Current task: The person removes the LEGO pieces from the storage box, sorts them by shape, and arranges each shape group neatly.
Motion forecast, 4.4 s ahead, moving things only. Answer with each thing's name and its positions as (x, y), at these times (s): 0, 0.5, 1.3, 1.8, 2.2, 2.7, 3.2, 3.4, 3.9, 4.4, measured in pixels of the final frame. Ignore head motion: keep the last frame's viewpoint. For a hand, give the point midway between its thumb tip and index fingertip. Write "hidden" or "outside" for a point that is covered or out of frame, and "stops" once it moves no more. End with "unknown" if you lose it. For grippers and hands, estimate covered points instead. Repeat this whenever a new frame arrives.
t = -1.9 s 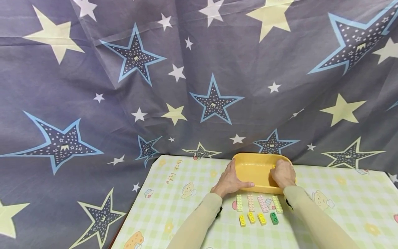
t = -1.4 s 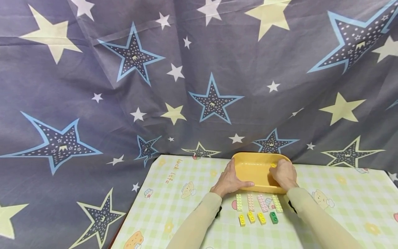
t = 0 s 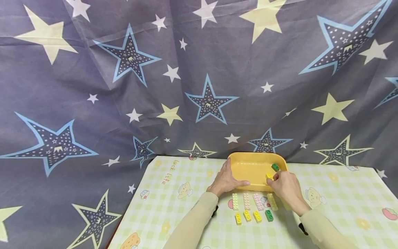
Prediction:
yellow LEGO brick: (269, 176) (276, 190) (282, 217) stops
right hand: (265, 182) (271, 194) (276, 220) (276, 224) (279, 206) (270, 173) (270, 169) (268, 167) stops

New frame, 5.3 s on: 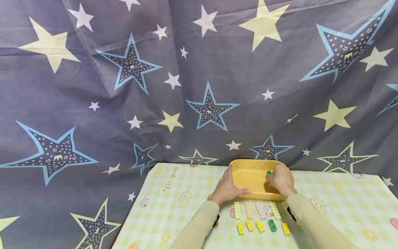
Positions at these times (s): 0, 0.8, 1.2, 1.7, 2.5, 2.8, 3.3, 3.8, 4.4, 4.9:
green LEGO brick: (269, 173) (274, 177) (279, 183) (287, 196) (298, 226) stops
right hand: (266, 177) (270, 182) (275, 187) (282, 199) (293, 231) (292, 231) (291, 204) (274, 184) (274, 178) (272, 179)

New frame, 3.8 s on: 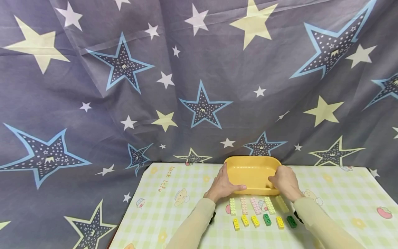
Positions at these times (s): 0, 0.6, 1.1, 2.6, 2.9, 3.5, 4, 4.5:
yellow LEGO brick: hidden hidden hidden (270, 174) (276, 179) (294, 199) (304, 219) (304, 220)
right hand: (268, 179) (267, 174) (266, 175) (265, 181) (272, 185) (288, 204) (299, 225) (300, 228)

